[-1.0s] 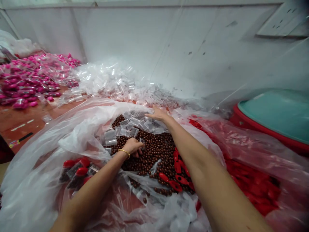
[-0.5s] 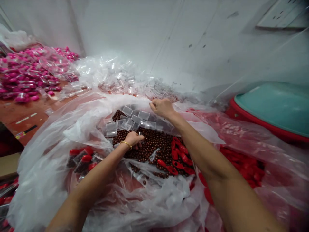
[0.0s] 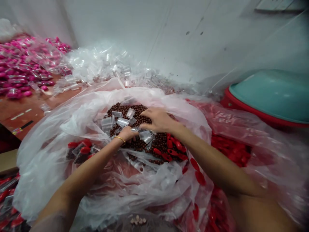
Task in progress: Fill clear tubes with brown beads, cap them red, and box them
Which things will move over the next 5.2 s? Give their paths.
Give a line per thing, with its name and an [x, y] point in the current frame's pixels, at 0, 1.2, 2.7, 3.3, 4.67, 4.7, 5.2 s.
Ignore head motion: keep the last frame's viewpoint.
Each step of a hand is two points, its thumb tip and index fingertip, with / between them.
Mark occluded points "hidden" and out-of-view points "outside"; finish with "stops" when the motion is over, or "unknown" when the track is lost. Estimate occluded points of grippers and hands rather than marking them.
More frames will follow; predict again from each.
clear plastic tube: [135, 131] [144, 124] [147, 155] [147, 158] hidden hidden hidden
red flip cap: hidden hidden [158, 153] [154, 154] hidden hidden [75, 158]
bunch of clear plastic tubes: [147, 136] [152, 151] hidden hidden hidden hidden hidden
left hand: [139, 133]/[136, 139] [146, 128]/[145, 125] [148, 163]/[148, 160] [154, 167]/[151, 164] [163, 209]/[163, 201] [161, 209]/[161, 202] [86, 158]/[80, 150]
right hand: [141, 123]/[141, 112] [153, 159]/[151, 150] [153, 161]/[154, 156] [156, 159]/[148, 147] [153, 191]/[145, 160] [154, 190]/[144, 161] [171, 143]/[173, 141]

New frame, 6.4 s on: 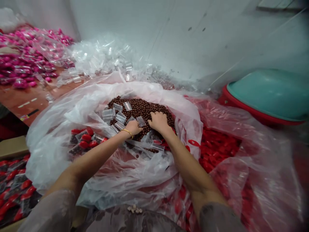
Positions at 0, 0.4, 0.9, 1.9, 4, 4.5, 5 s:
clear plastic tube: [143, 126] [141, 120] [144, 121] [142, 135] hidden hidden hidden
clear plastic tube: hidden hidden hidden hidden hidden [146, 143] [153, 134]
left hand: [143, 129]/[140, 130] [147, 125]/[146, 121] [148, 124]/[146, 123] [147, 140]/[146, 133] [151, 180]/[151, 177] [103, 143]/[102, 135] [153, 135]/[150, 137]
right hand: [148, 120]/[151, 116] [155, 117]/[151, 112] [166, 130]/[161, 128] [170, 128]/[166, 127] [143, 157]/[140, 138] [172, 142]/[168, 138] [169, 141]/[169, 137]

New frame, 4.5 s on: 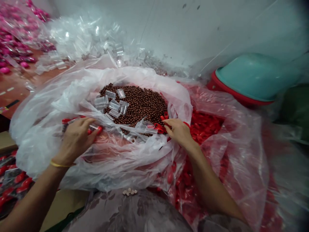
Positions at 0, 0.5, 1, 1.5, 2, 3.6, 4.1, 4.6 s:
clear plastic tube: [141, 129] [148, 120] [145, 115] [141, 110] [141, 128] [148, 143] [149, 150] hidden
red flip cap: [164, 120] [164, 121] [155, 106] [154, 113] [154, 123] [153, 140] [155, 147] hidden
left hand: [98, 130]/[97, 123] [148, 121]/[144, 123] [144, 110]/[141, 113] [143, 114]/[144, 110] [147, 132]/[147, 129] [156, 148]/[153, 145] [151, 156]/[147, 157] [151, 160]/[153, 157]
right hand: [166, 125]/[162, 123] [162, 125]/[163, 122] [153, 108]/[152, 108] unknown

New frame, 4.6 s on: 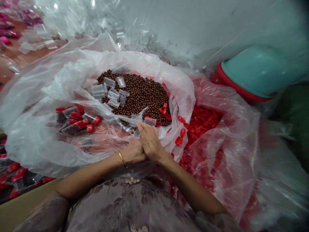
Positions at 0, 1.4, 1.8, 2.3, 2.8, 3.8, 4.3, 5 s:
clear plastic tube: [150, 121] [133, 105] [141, 91] [137, 103] [134, 111] [139, 96] [146, 121] [147, 126]
red flip cap: hidden [153, 117] [155, 117] [164, 121] [160, 94] [158, 103] [159, 115] [154, 122]
left hand: [150, 151]/[153, 148] [138, 105]/[135, 107] [143, 95]/[142, 91] [141, 104]/[138, 100] [137, 108]/[136, 111] [146, 102]/[142, 97] [155, 126]/[151, 120] [156, 130]/[152, 128]
right hand: [140, 135]/[134, 124] [155, 122]/[156, 119] [157, 121]/[157, 118] [161, 120]/[161, 118] [158, 96]/[156, 94] [157, 97]/[152, 99] [162, 116]/[156, 120] [160, 129]/[157, 117]

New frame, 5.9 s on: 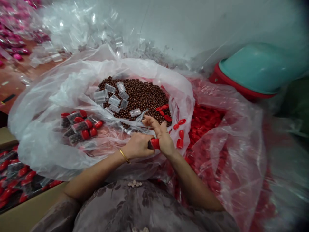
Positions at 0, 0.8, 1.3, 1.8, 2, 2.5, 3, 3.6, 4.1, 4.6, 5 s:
clear plastic tube: [151, 145] [95, 130] [127, 133] [141, 137] [142, 137] [138, 136] hidden hidden hidden hidden hidden
red flip cap: [155, 144] [101, 127] [131, 130] [141, 132] [142, 132] [139, 131] hidden hidden hidden hidden hidden
clear plastic tube: [135, 113] [135, 113] [135, 113] [135, 113] [135, 113] [135, 113] [135, 113] [133, 110] [137, 111] [140, 105] [142, 101]
red flip cap: hidden hidden [162, 122] [162, 122] [162, 122] [162, 122] [161, 115] [156, 120] stops
left hand: [152, 148]/[150, 146] [108, 130]/[103, 132] [136, 137]/[132, 134] [146, 137]/[146, 138] [146, 137]/[145, 138] [144, 139]/[146, 127] [102, 125]/[104, 113] [132, 114]/[133, 111] [137, 111]/[135, 110] [143, 105]/[141, 107] [145, 105]/[143, 102]
right hand: [164, 121]/[144, 117] [161, 115]/[164, 113] [139, 135]/[137, 123] [137, 143]/[139, 124] [138, 142]/[138, 126] [133, 144]/[137, 124] [165, 121]/[158, 119] [153, 124]/[153, 121] stops

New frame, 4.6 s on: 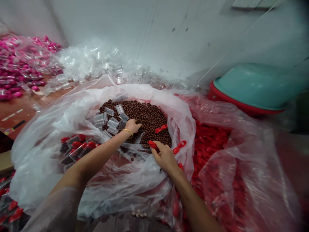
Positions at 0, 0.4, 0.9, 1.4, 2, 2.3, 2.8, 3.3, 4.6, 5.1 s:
clear plastic tube: [137, 127] [139, 123] [133, 127] [137, 140] [139, 143] [140, 151] [143, 156] [147, 175] hidden hidden
red flip cap: [153, 144] [153, 145] [160, 140] [147, 136] [148, 138] [145, 145] [149, 153] [152, 173] [104, 157] [104, 157]
clear plastic tube: hidden hidden hidden [120, 127] [120, 127] [120, 127] [120, 127] [120, 127] [123, 116] [134, 131]
left hand: [142, 125]/[140, 127] [142, 127]/[141, 123] [138, 132]/[136, 126] [142, 145]/[143, 143] [144, 148]/[144, 145] [147, 156]/[146, 150] [152, 163]/[148, 160] [152, 179]/[149, 179] [128, 116]/[120, 117] [137, 130]/[134, 137]
right hand: [152, 147]/[151, 144] [152, 147]/[150, 144] [156, 142]/[154, 139] [141, 141]/[143, 140] [149, 139]/[148, 136] [149, 146]/[143, 141] [155, 150]/[147, 145] [143, 149]/[137, 140] [159, 147]/[155, 143] [159, 147]/[154, 143]

